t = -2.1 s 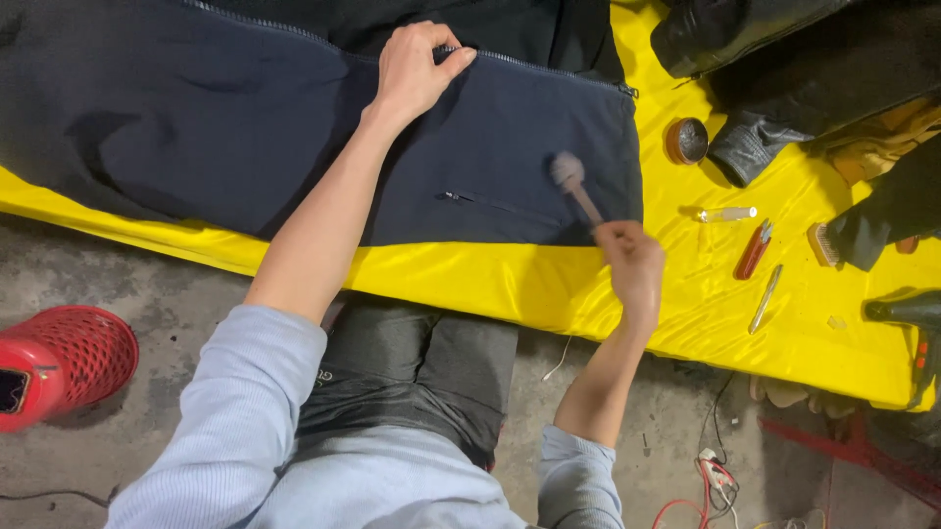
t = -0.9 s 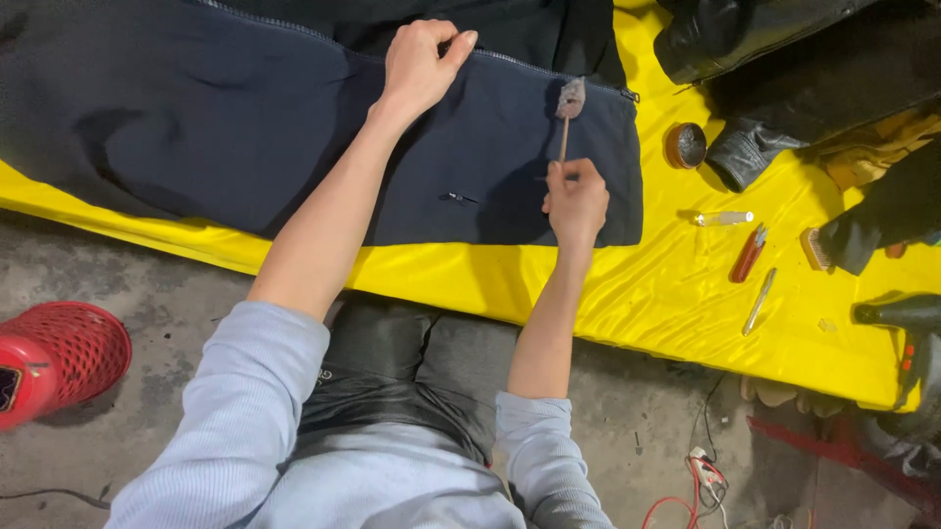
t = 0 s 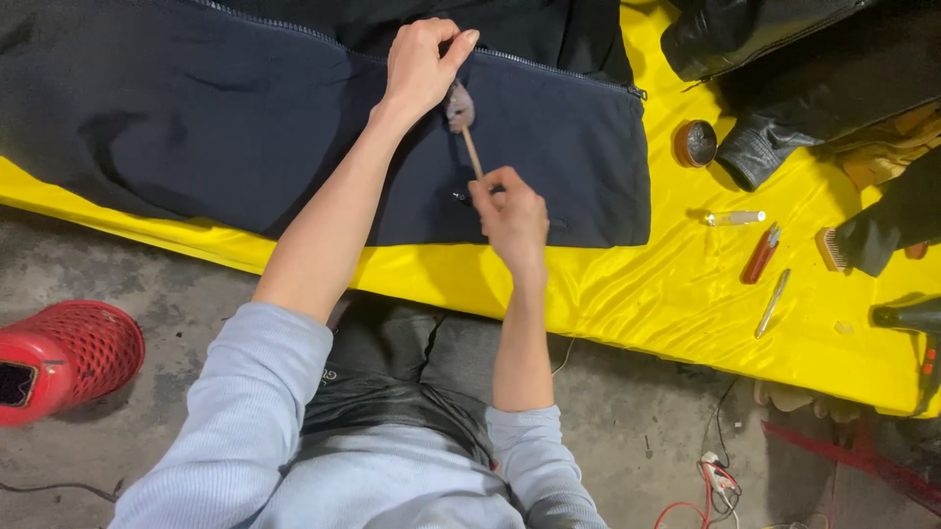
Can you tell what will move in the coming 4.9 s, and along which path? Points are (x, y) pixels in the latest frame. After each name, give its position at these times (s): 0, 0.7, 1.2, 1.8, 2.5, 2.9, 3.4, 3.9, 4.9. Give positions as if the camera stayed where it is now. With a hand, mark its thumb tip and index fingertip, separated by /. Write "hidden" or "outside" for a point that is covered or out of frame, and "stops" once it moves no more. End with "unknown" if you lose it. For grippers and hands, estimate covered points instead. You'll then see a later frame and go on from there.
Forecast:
wooden stick swab with grey cloth tip: (468, 137) (554, 165) (538, 180) (565, 203) (562, 227) (534, 223) (475, 202) (468, 183) (473, 136)
right hand: (479, 183)/(486, 196) (544, 206)/(546, 217) (532, 221)/(534, 228) (551, 241)/(553, 247) (548, 268)/(551, 271) (531, 267)/(533, 272) (489, 248)/(497, 260) (483, 229)/(492, 241) (484, 182)/(492, 197)

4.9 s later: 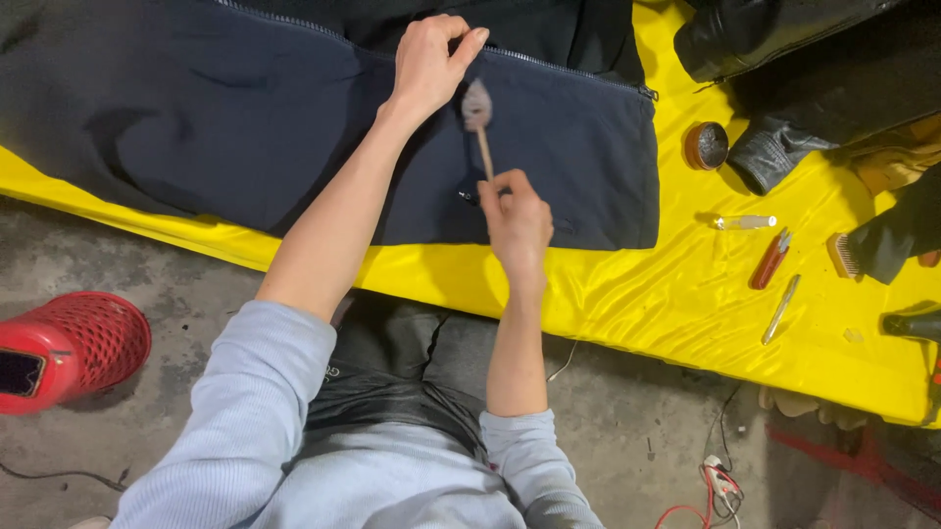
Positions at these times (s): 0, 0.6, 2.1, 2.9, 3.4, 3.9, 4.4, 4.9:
wooden stick swab with grey cloth tip: (482, 137) (485, 104) (465, 153) (569, 186) (565, 203) (534, 224) (571, 199) (576, 102)
left hand: (484, 28)/(457, 60) (480, 25)/(449, 59) (494, 45)/(472, 57) (491, 37)/(475, 52) stops
right hand: (492, 184)/(500, 198) (491, 156)/(498, 169) (480, 195)/(490, 207) (554, 225)/(558, 233) (552, 245)/(554, 253) (530, 267)/(532, 274) (564, 240)/(569, 245) (568, 144)/(584, 143)

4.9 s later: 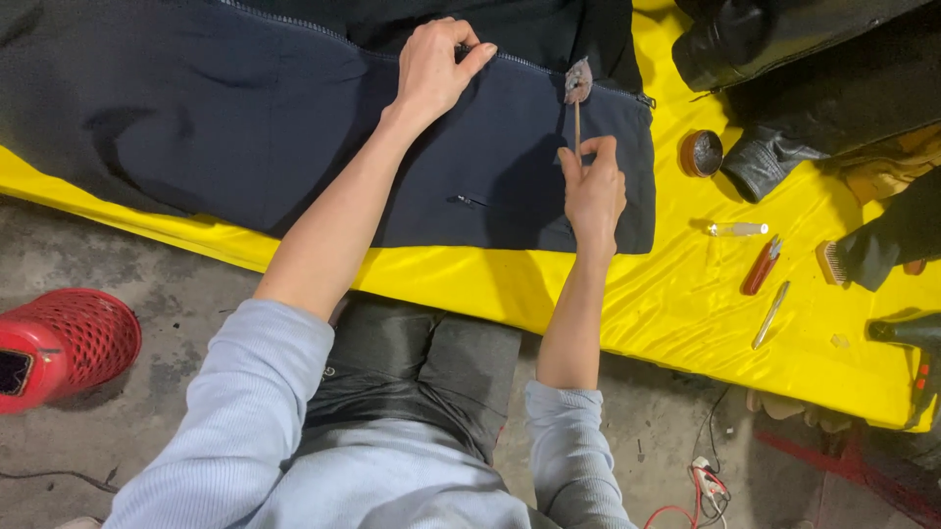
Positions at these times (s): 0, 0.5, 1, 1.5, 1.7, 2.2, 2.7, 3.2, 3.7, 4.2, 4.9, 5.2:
wooden stick swab with grey cloth tip: (576, 110) (562, 233) (578, 105) (565, 192) (571, 109) (533, 193) (500, 159) (505, 106) (518, 137) (506, 154) (501, 134) (591, 135)
left hand: (492, 45)/(474, 55) (493, 48)/(474, 58) (492, 48)/(475, 57) (493, 48)/(475, 57) (492, 47)/(475, 55) (494, 46)/(477, 56) (490, 40)/(475, 63) (472, 6)/(480, 61) (471, 5)/(481, 62) (480, 16)/(480, 63) (488, 40)/(466, 70) (490, 37)/(458, 72)
right hand: (568, 152)/(583, 150) (592, 252)/(586, 244) (605, 128)/(601, 125) (598, 194)/(590, 194) (601, 127)/(594, 126) (567, 185)/(558, 190) (535, 156)/(528, 159) (539, 114)/(533, 117) (553, 141)/(546, 147) (541, 155)/(533, 156) (538, 142)/(532, 143) (613, 158)/(612, 160)

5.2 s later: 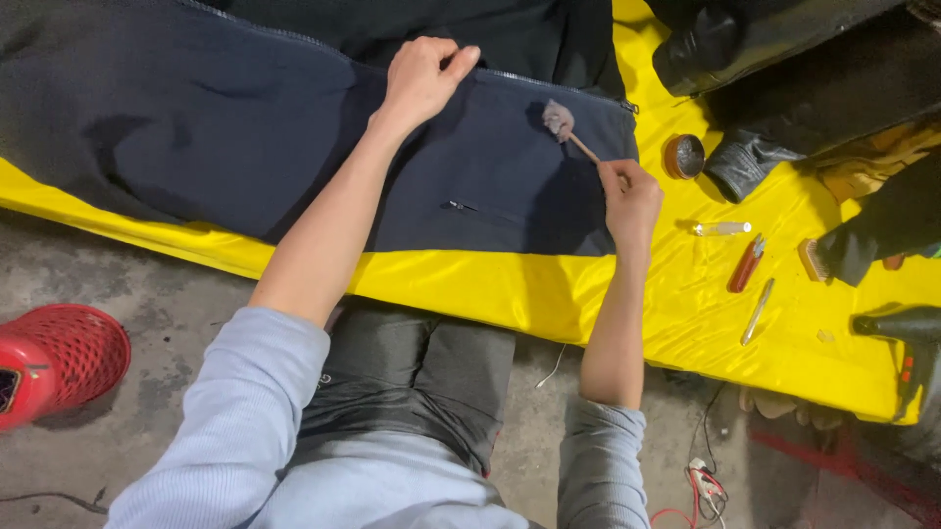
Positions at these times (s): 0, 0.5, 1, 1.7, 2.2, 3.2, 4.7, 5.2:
wooden stick swab with grey cloth tip: (575, 141) (519, 130) (633, 158) (565, 142) (472, 137) (598, 188) (470, 204) (556, 244)
left hand: (475, 48)/(445, 82) (464, 28)/(464, 78) (474, 72)/(463, 75) (469, 40)/(433, 79) (468, 38)/(442, 84) (471, 70)/(458, 76) stops
right hand: (597, 162)/(596, 164) (548, 158)/(549, 165) (639, 192)/(638, 188) (567, 184)/(572, 176) (482, 187)/(490, 172) (589, 223)/(594, 214) (481, 254)/(485, 238) (544, 289)/(554, 273)

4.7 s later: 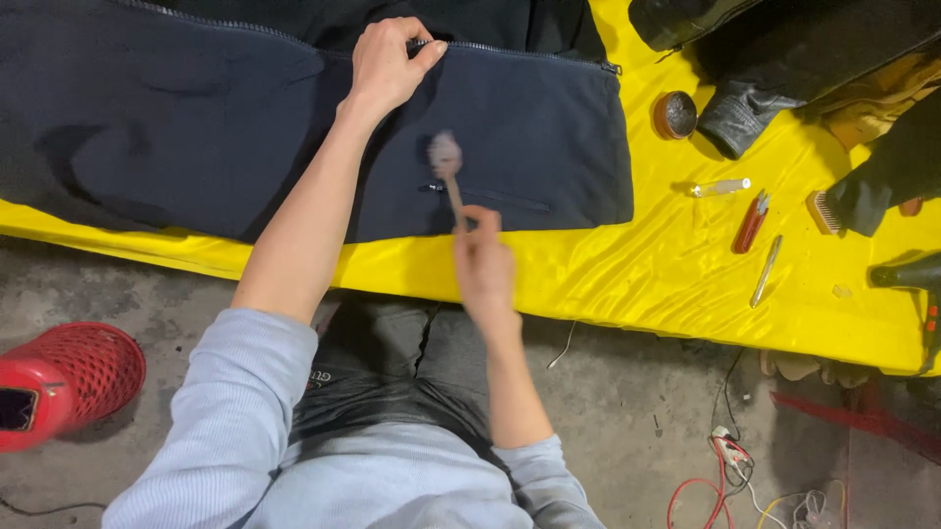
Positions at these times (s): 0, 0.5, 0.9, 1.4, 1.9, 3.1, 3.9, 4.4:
wooden stick swab with grey cloth tip: (451, 184) (543, 217) (536, 216) (466, 183) (440, 160) (467, 101) (547, 102) (581, 133)
right hand: (467, 234)/(470, 217) (535, 264)/(544, 247) (532, 264)/(538, 247) (480, 237)/(483, 216) (464, 205)/(466, 190) (484, 147)/(488, 131) (555, 146)/(560, 130) (593, 169)/(592, 155)

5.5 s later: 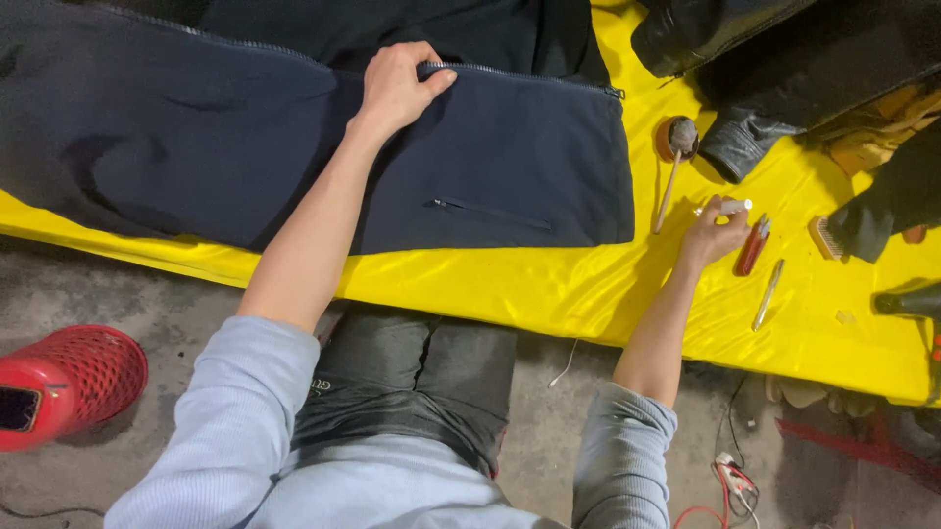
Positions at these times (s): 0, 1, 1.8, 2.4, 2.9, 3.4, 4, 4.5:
small clear spray bottle with white top: (726, 207) (511, 109) (521, 122) (504, 162) (619, 112) (491, 84) (615, 153) (536, 105)
left hand: (451, 74)/(439, 72) (441, 27)/(430, 78) (454, 52)/(444, 73) stops
right hand: (727, 199)/(729, 200) (500, 115)/(508, 87) (525, 118)/(539, 94) (512, 156)/(521, 127) (590, 114)/(609, 93) (480, 102)/(482, 77) (594, 149)/(614, 126) (528, 110)/(534, 93)

